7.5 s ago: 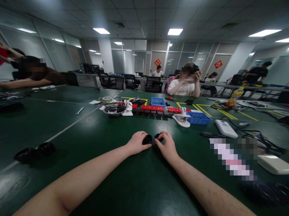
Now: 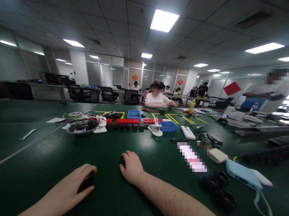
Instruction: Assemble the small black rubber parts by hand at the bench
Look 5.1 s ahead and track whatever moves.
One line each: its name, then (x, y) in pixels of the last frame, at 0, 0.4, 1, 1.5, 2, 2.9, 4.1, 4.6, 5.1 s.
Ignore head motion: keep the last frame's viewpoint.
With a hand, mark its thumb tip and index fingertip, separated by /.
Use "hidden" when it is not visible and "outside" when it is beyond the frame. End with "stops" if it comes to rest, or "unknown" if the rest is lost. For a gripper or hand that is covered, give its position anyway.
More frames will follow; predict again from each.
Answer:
black rubber ring part: hidden (122, 157) (120, 160) (120, 164) (118, 168) stops
black rubber ring part: (123, 160) (127, 156) (127, 157) (127, 161) (124, 166) (127, 166) stops
right hand: (121, 163)/(121, 155) (126, 153)/(125, 147) (124, 158)/(123, 150) (128, 159)/(121, 156) (120, 161)/(119, 167) (121, 163)/(122, 160) (118, 163)/(126, 159) (122, 165)/(122, 162) (122, 163)/(121, 157)

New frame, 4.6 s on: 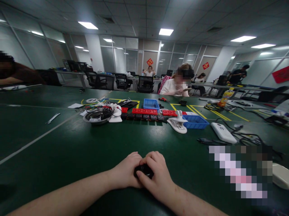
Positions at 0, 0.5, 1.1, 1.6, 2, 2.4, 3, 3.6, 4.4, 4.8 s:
black rubber ring part: (145, 171) (146, 172) (145, 173) (144, 179) (146, 170) (145, 172) (145, 176) (144, 171) stops
left hand: (144, 185)/(146, 172) (146, 190)/(150, 162) (145, 185)/(147, 168) (142, 189)/(151, 171) (148, 192)/(148, 162) (144, 183)/(143, 170) (143, 190)/(151, 164) (144, 184)/(142, 171) (145, 194)/(148, 166) (144, 189)/(146, 171)
right hand: (141, 172)/(141, 168) (142, 174)/(141, 164) (142, 171)/(137, 169) (145, 182)/(134, 185) (140, 171)/(142, 162) (141, 173)/(141, 168) (143, 179)/(137, 169) (139, 173)/(140, 168) (140, 174)/(141, 165) (138, 172)/(140, 168)

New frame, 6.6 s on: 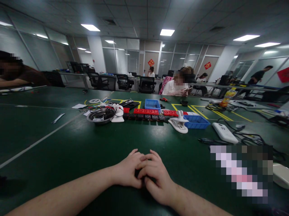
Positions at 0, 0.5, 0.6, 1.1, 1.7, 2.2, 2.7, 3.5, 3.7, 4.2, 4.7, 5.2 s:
black rubber ring part: (137, 174) (139, 172) (139, 172) (137, 172) (140, 171) (141, 168) (138, 171) stops
black rubber ring part: (146, 178) (147, 167) (147, 167) (144, 176) (147, 166) (148, 167) (145, 173) (146, 168) (146, 168) (144, 175) (145, 168) (146, 168)
left hand: (143, 187)/(152, 170) (149, 187)/(151, 164) (148, 186)/(150, 165) (145, 184)/(152, 171) (148, 190)/(151, 162) (148, 184)/(148, 167) (143, 183)/(145, 172) (147, 185)/(150, 164) (146, 183)/(149, 166) (145, 186)/(149, 172) (147, 189)/(152, 161) (146, 184)/(149, 166)
right hand: (148, 179)/(140, 180) (141, 166)/(145, 164) (141, 166)/(144, 165) (149, 177)/(138, 181) (141, 169)/(145, 159) (139, 170)/(146, 164) (149, 175)/(141, 174) (139, 171)/(145, 163) (138, 169)/(143, 165) (146, 173)/(139, 177) (141, 173)/(143, 160) (141, 168)/(143, 165)

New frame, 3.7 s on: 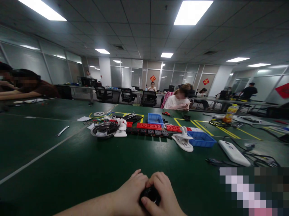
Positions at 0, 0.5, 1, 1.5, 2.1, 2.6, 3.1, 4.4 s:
black rubber ring part: (151, 196) (148, 204) (150, 196) (150, 195) (151, 202) (151, 196) (151, 198) (151, 194)
left hand: outside/(153, 193) outside/(154, 200) outside/(157, 186) outside/(153, 193) outside/(156, 193) outside/(155, 188) outside/(152, 195) outside/(148, 192)
right hand: (142, 197)/(147, 191) (150, 202)/(143, 207) (146, 202)/(148, 185) (145, 195)/(147, 191) (150, 205)/(142, 198) (144, 198)/(148, 186) (151, 200)/(145, 195) (145, 198)/(148, 192)

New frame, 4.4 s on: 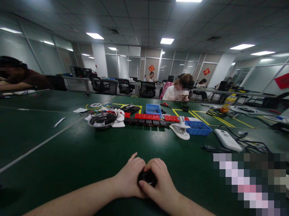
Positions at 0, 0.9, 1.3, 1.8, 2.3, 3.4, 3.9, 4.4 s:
black rubber ring part: (149, 178) (149, 180) (148, 178) (146, 185) (149, 177) (149, 174) (150, 171) (148, 178)
left hand: (148, 196)/(146, 175) (149, 204)/(153, 170) (147, 196)/(146, 178) (147, 192)/(149, 180) (149, 190)/(153, 171) (152, 184)/(151, 176) (151, 181)/(150, 175) (149, 193)/(152, 174)
right hand: (143, 181)/(146, 176) (143, 180)/(144, 170) (142, 179)/(145, 176) (147, 183)/(139, 186) (144, 180)/(144, 169) unknown

